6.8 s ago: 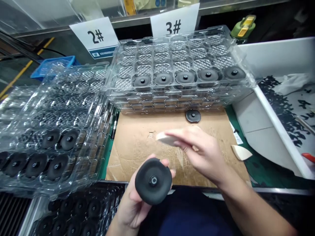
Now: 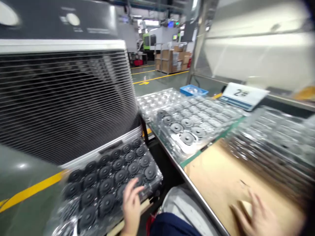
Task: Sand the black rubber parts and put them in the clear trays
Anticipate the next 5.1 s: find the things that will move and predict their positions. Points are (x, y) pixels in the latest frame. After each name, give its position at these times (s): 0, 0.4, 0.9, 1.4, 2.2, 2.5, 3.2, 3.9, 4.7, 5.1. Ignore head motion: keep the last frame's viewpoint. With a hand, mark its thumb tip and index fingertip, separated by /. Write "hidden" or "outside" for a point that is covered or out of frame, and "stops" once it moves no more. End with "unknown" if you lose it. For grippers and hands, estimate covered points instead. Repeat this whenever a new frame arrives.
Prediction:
black rubber disc part: hidden hidden hidden hidden (285, 185) (306, 202) outside (269, 163) (260, 171) (271, 176)
cream wedge sanding sponge: (247, 208) outside outside outside outside outside outside outside outside outside
left hand: (136, 195)/(144, 191) (278, 199)/(297, 215) (269, 180)/(271, 183) (279, 182)/(281, 185) (278, 181)/(297, 190) (290, 195)/(314, 213) (285, 188)/(290, 188) (247, 154)/(252, 154) (238, 160)/(244, 160) (247, 165)/(250, 162)
right hand: (237, 204)/(245, 190) (281, 235)/(284, 221) unknown

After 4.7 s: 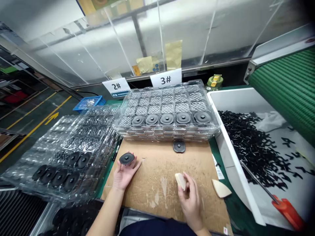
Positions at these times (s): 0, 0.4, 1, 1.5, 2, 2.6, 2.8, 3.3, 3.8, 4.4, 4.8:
black rubber disc part: (127, 158) (131, 156) (105, 179) (103, 186) (109, 186) (114, 180) (117, 179) outside (106, 188) (112, 176) (114, 169)
cream wedge sanding sponge: (181, 181) (183, 180) (180, 177) (177, 179) (186, 175) (187, 178) stops
left hand: (119, 159)/(127, 151) (125, 157)/(131, 149) (109, 177)/(115, 169) (108, 180)/(116, 171) (110, 180)/(119, 171) (113, 179)/(122, 170) (116, 177)/(123, 168) outside/(85, 222) (106, 188)/(111, 177) unknown
right hand: (181, 186)/(184, 174) (183, 186)/(187, 175) (173, 184)/(182, 173) (169, 189)/(179, 173) (181, 184)/(186, 170) (192, 207)/(187, 201) (190, 206)/(185, 200) (189, 208)/(184, 203) (142, 167)/(143, 160) (145, 170)/(142, 160) (145, 171)/(142, 160)

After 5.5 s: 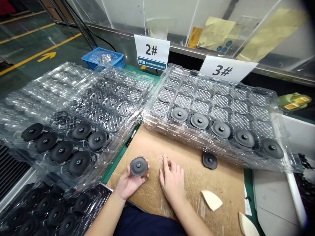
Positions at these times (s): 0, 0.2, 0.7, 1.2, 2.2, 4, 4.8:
black rubber disc part: (139, 167) (139, 166) (139, 166) (139, 167) (139, 167) (143, 178) (178, 233)
cream wedge sanding sponge: (212, 200) (212, 200) (212, 200) (212, 200) (212, 200) (212, 200) (174, 232)
left hand: (129, 165)/(140, 155) (129, 165)/(140, 156) (130, 165)/(140, 156) (130, 165)/(140, 156) (131, 165)/(141, 155) (132, 177)/(147, 169) outside/(176, 205)
right hand: (164, 170)/(165, 157) (163, 169)/(165, 156) (163, 170)/(165, 156) (163, 170)/(164, 157) (163, 170)/(164, 157) outside outside

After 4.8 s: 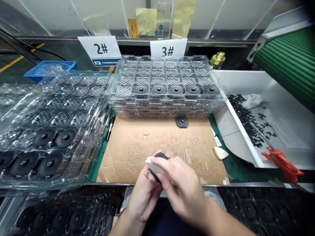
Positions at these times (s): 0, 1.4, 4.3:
black rubber disc part: (158, 167) hidden (170, 160)
cream wedge sanding sponge: (155, 166) (181, 144) (165, 147)
right hand: (172, 171)/(162, 156) (199, 151)/(185, 147) (186, 149)/(170, 146)

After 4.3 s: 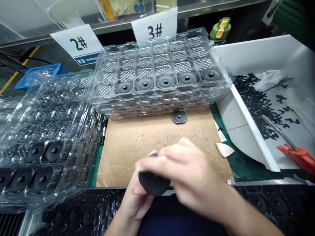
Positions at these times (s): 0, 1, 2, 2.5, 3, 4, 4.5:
black rubber disc part: (155, 176) (142, 171) (150, 183) (148, 186) (136, 182) (149, 181) hidden
cream wedge sanding sponge: (143, 166) (122, 183) (182, 159) (144, 173) (165, 158) (160, 178) (128, 188)
left hand: (146, 179)/(152, 158) (131, 186)/(141, 157) (135, 195)/(152, 162) (138, 191)/(154, 168) (117, 192)/(138, 161) (140, 194)/(147, 160) unknown
right hand: (164, 171)/(144, 169) (142, 198)/(125, 181) (181, 170)/(170, 157) (154, 178)/(135, 175) (175, 158)/(164, 154) (170, 191)/(152, 178) (159, 186)/(138, 185)

